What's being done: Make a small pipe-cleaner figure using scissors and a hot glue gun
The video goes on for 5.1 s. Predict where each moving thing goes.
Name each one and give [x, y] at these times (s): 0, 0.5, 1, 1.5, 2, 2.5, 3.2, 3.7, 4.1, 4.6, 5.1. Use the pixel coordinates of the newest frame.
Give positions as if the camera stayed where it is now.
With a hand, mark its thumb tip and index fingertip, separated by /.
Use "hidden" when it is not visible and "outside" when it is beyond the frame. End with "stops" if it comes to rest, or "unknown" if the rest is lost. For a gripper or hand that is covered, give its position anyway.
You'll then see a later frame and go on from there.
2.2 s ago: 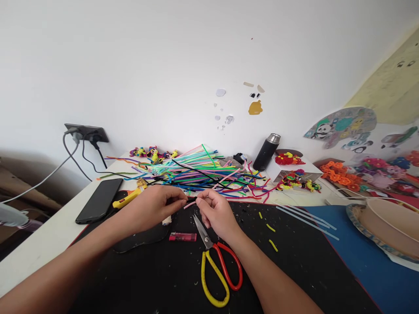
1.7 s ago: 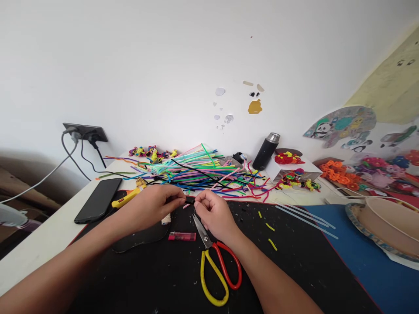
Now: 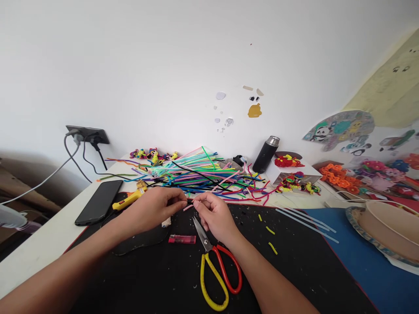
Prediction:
red lighter: [182, 239] [182, 239] [182, 239] [182, 239] [182, 239] [182, 239] [182, 239] [179, 243] [182, 226] [189, 216] [189, 216]
left hand: [188, 202]/[183, 208] [188, 202]/[183, 208] [189, 202]/[181, 208] [188, 199]/[180, 205] [189, 201]/[182, 207] [186, 204]/[179, 211] [184, 195]/[178, 200] [184, 197]/[179, 201] [183, 195]/[178, 201] [191, 204]/[185, 208] [188, 200]/[184, 205]
right hand: [193, 200]/[195, 205] [193, 201]/[195, 204] [193, 200]/[193, 205] [197, 195]/[195, 202] [193, 201]/[196, 207] [192, 211]/[192, 213] [184, 220]/[184, 220] [176, 250]/[184, 242] [176, 232]/[184, 231] [179, 216]/[185, 217] [177, 217]/[188, 221]

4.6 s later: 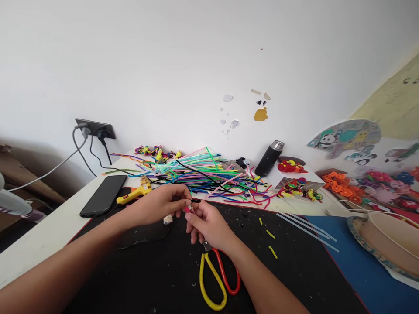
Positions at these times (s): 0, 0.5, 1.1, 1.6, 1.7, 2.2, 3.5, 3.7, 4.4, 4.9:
red lighter: [192, 215] [192, 214] [197, 217] [200, 216] [200, 215] [199, 213] [202, 211] [202, 211] [202, 211] [198, 212]
left hand: [195, 203]/[188, 207] [192, 199]/[187, 203] [189, 194]/[189, 195] [186, 199]/[193, 198] [186, 200]/[193, 198] [187, 204]/[194, 201] [189, 205]/[197, 203] [189, 206]/[196, 203] [188, 205]/[197, 204] [193, 193]/[192, 197]
right hand: [182, 214]/[187, 215] [180, 215]/[190, 220] [189, 205]/[190, 220] [191, 206]/[194, 223] [193, 205]/[196, 224] [188, 206]/[200, 224] [187, 206]/[200, 219] [187, 206]/[200, 219] [187, 204]/[200, 219] [190, 208]/[200, 222]

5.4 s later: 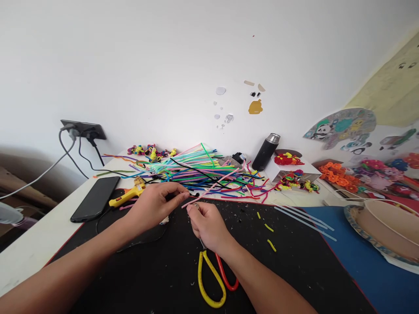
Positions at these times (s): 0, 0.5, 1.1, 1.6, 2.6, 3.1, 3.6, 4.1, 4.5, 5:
short black pipe-cleaner piece: [194, 194] [196, 195] [196, 197] [195, 195] [188, 200] [188, 203] [188, 203] [189, 202] [188, 198] [187, 197]
left hand: [188, 193]/[187, 199] [188, 195]/[188, 199] [190, 197]/[188, 202] [189, 194]/[188, 199] [190, 201]/[180, 210] [191, 204]/[180, 212] [190, 205]/[180, 212] [190, 206]/[181, 211] [188, 202]/[180, 207] [187, 201]/[179, 207]

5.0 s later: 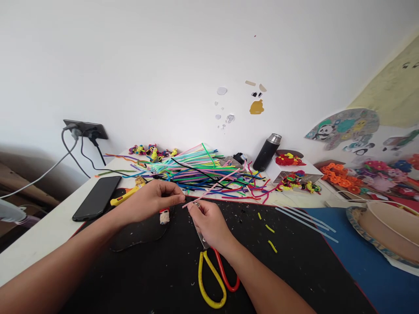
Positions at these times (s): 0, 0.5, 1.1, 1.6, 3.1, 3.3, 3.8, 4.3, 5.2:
scissors with red and yellow handles: [209, 256] [209, 256] [209, 256] [209, 256] [209, 256] [187, 276] [192, 285] outside [169, 299]
red lighter: [198, 208] [193, 212] [178, 237] [170, 247] [175, 241] stops
short black pipe-cleaner piece: [187, 197] [188, 190] [188, 190] [191, 194] [177, 174] [180, 181] [181, 182] [187, 188] [184, 185]
left hand: [188, 200]/[180, 206] [183, 189]/[182, 194] [183, 191]/[181, 193] [187, 195]/[183, 196] [172, 176]/[171, 182] [173, 181]/[174, 185] [174, 182]/[176, 187] [180, 188]/[181, 193] [178, 186]/[178, 191]
right hand: [187, 203]/[195, 216] [179, 209]/[192, 219] [162, 242]/[173, 241] [160, 253]/[169, 248] [202, 250]/[204, 238] [214, 271]/[209, 252] [213, 254]/[221, 255] [231, 260]/[220, 272] [223, 234]/[192, 229]

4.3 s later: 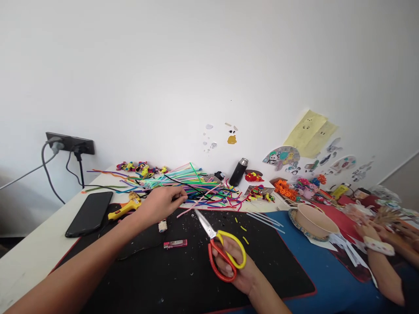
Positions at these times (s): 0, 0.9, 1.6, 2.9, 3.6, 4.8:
scissors with red and yellow handles: [217, 242] [206, 235] [198, 227] [200, 230] stops
short black pipe-cleaner piece: [189, 196] [187, 195] [187, 199] [189, 204] stops
left hand: [186, 196]/[184, 201] [183, 195]/[180, 199] [182, 200]/[180, 203] [185, 204]/[182, 207] [185, 204]/[182, 208] [187, 207]/[184, 210]
right hand: [223, 239]/[216, 252] [217, 224]/[191, 229] [193, 223]/[186, 224] [193, 227]/[186, 227] stops

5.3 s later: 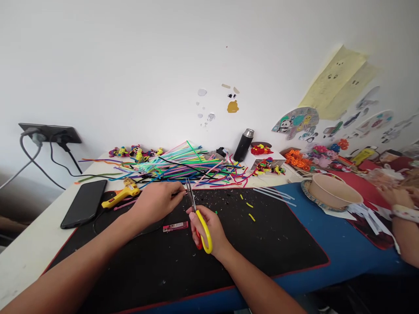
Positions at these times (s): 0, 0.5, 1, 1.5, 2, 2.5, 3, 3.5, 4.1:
scissors with red and yellow handles: [197, 219] [197, 218] [199, 216] [202, 214] [202, 217] [191, 251] [194, 245] [195, 249] [195, 249]
short black pipe-cleaner piece: [187, 190] [189, 192] [192, 190] [197, 188] [181, 186] [158, 187] [156, 187] stops
left hand: [183, 192]/[181, 196] [185, 195]/[183, 198] [190, 192]/[185, 197] [193, 190]/[190, 194] [177, 184]/[177, 187] [156, 186]/[156, 189] [170, 185]/[169, 180] [209, 194]/[213, 198] [215, 192]/[216, 197]
right hand: [189, 211]/[187, 214] [189, 211]/[192, 219] [191, 212]/[191, 215] [196, 214]/[195, 212] [196, 213]/[191, 216] [181, 272]/[185, 254] [196, 250]/[194, 240] [228, 169]/[225, 175] [227, 168]/[223, 173]

